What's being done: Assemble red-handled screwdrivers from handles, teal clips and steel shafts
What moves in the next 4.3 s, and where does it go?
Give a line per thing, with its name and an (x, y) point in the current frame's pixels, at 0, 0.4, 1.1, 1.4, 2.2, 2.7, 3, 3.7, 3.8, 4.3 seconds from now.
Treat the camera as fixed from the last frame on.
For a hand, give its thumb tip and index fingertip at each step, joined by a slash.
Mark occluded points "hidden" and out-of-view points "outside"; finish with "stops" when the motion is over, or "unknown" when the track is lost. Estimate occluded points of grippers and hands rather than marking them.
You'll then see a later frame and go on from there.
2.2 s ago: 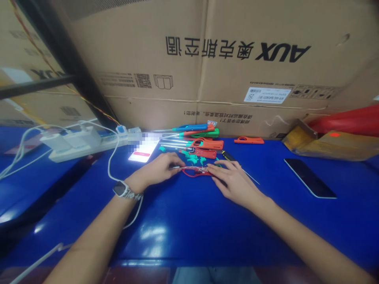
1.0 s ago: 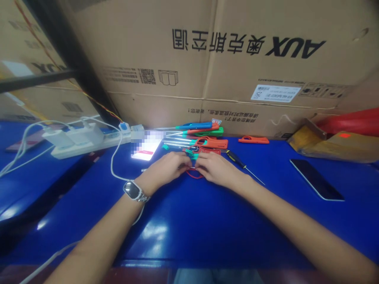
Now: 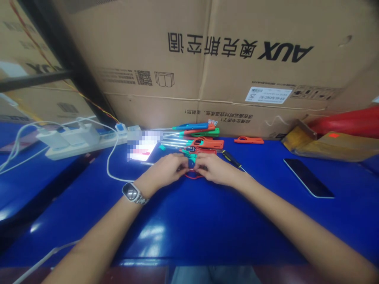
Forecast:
left hand: (187, 169)/(187, 172) (185, 168)/(186, 169) (177, 171)/(180, 170) (177, 172)/(180, 173) (176, 164)/(184, 161) (175, 154)/(182, 153) (182, 156)/(186, 156) (189, 145)/(190, 146) (180, 146)/(181, 147) (158, 148)/(163, 145)
right hand: (198, 169)/(196, 174) (197, 169)/(196, 174) (198, 170)/(196, 174) (199, 170)/(197, 174) (197, 158)/(198, 155) (197, 155)/(197, 154) (217, 154)/(211, 155) (215, 160)/(215, 159) (210, 157)/(209, 158) (183, 150)/(183, 152)

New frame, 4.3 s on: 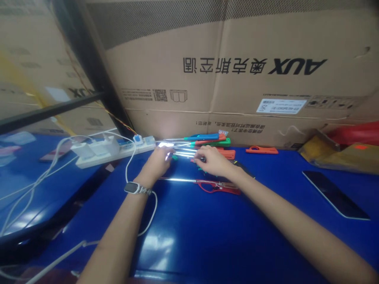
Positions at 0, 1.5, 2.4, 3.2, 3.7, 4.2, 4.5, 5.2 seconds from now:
red handle body with steel shaft: (212, 186) (212, 186) (212, 186) (212, 186) (209, 186) (210, 187) (212, 186) (213, 172)
red handle cover half: hidden (212, 157) (220, 176) (213, 184) (214, 185) (214, 185) (216, 184) (217, 173)
teal collar clip: (175, 157) (191, 168) stops
left hand: (171, 158)/(176, 155) (194, 155)/(194, 155) (211, 165)/(207, 171) (199, 168)/(196, 172) (200, 183)/(201, 181) (200, 185)/(198, 183) (200, 183)/(200, 180) (200, 166)/(202, 166)
right hand: (196, 160)/(195, 162) (214, 160)/(217, 161) (216, 185)/(212, 171) (212, 194)/(212, 183) (212, 195)/(211, 184) (212, 191)/(213, 186) (214, 190)/(217, 187) (222, 182)/(222, 180)

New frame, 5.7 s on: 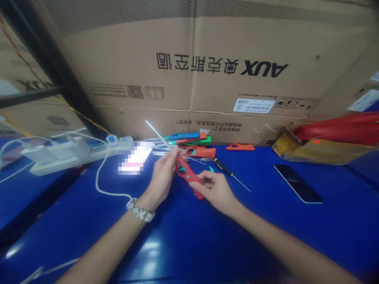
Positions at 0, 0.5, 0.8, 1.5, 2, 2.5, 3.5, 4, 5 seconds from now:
red handle body with steel shaft: (187, 172) (146, 187) (143, 189) (165, 178) (164, 178) (166, 180) (181, 174) (179, 170) (193, 167)
red handle cover half: (190, 176) (144, 193) (140, 196) hidden hidden hidden hidden (177, 172) (190, 169)
teal collar clip: hidden (168, 169) (168, 168) (220, 155) (214, 159) (215, 159) (200, 163) (191, 165) (206, 156)
left hand: (178, 147)/(180, 151) (171, 148)/(162, 160) (174, 155)/(165, 166) (185, 171)/(180, 177) (185, 171)/(179, 177) (187, 173)/(180, 179) (185, 177)/(188, 160) (184, 177)/(180, 171) (199, 174)/(195, 182)
right hand: (189, 184)/(193, 184) (181, 171)/(181, 175) (166, 168)/(170, 165) (218, 150)/(213, 155) (212, 155)/(211, 160) (212, 155)/(214, 161) (182, 170)/(187, 172) (191, 159)/(194, 166) (199, 156)/(194, 161)

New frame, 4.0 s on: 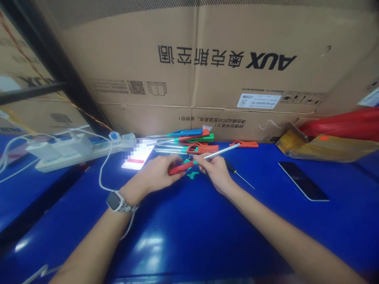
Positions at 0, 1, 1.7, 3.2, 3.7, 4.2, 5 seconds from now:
red handle body with steel shaft: (181, 167) (195, 163) (209, 166) (196, 186) (196, 183) (194, 186) (194, 179)
red handle cover half: (179, 169) (192, 166) (208, 171) (201, 184) (198, 185) hidden hidden
teal collar clip: (194, 162) (209, 152) (212, 141) (177, 184) hidden hidden hidden
black and yellow screwdriver: (231, 168) (231, 168) (231, 168) (231, 168) (231, 168) (231, 168) (231, 137)
left hand: (186, 174)/(182, 167) (201, 171)/(198, 179) (179, 155)/(178, 168) (185, 188)/(186, 180) (185, 188)/(189, 183) (194, 192)/(196, 184) (202, 183)/(198, 174)
right hand: (193, 156)/(196, 163) (201, 152)/(196, 157) (205, 151)/(201, 158) (205, 191)/(202, 183) (207, 186)/(203, 178) (213, 170)/(211, 168) (216, 143)/(223, 137)

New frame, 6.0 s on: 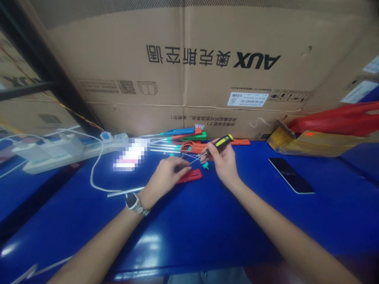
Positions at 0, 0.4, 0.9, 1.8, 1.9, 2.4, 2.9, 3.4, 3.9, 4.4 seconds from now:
black and yellow screwdriver: (221, 144) (217, 145) (214, 146) (224, 144) (223, 145) (214, 147) (200, 142) (192, 142) (198, 140) (197, 142)
left hand: (189, 168)/(190, 166) (187, 168)/(188, 171) (189, 169)/(188, 173) (189, 178)/(189, 171) stops
right hand: (208, 143)/(213, 144) (204, 146)/(209, 146) (200, 151)/(205, 150) (211, 146)/(216, 147) (210, 147)/(214, 147) (200, 151)/(205, 149) (188, 151)/(192, 144) (183, 151)/(184, 142) (188, 150)/(189, 143) (186, 152)/(188, 146)

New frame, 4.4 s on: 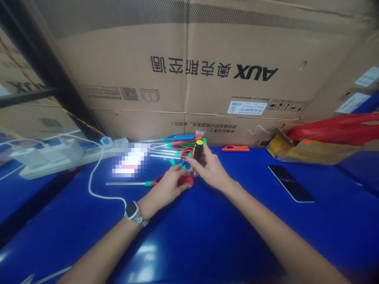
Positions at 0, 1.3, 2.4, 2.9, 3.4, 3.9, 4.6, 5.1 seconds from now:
black and yellow screwdriver: (198, 150) (196, 153) (187, 154) (196, 152) (191, 152) (197, 153) (203, 153) (198, 153)
left hand: (191, 184)/(192, 177) (194, 172)/(198, 173) (191, 170)/(188, 175) (194, 170)/(197, 176) (193, 169)/(194, 173) (192, 182)/(192, 173) (188, 185)/(188, 179) (189, 186)/(188, 179)
right hand: (187, 160)/(189, 153) (192, 162)/(190, 160) (182, 165)/(191, 164) (191, 164)/(191, 164) (185, 164)/(191, 161) (189, 163)/(190, 160) (190, 162)/(191, 155) (187, 165)/(188, 160)

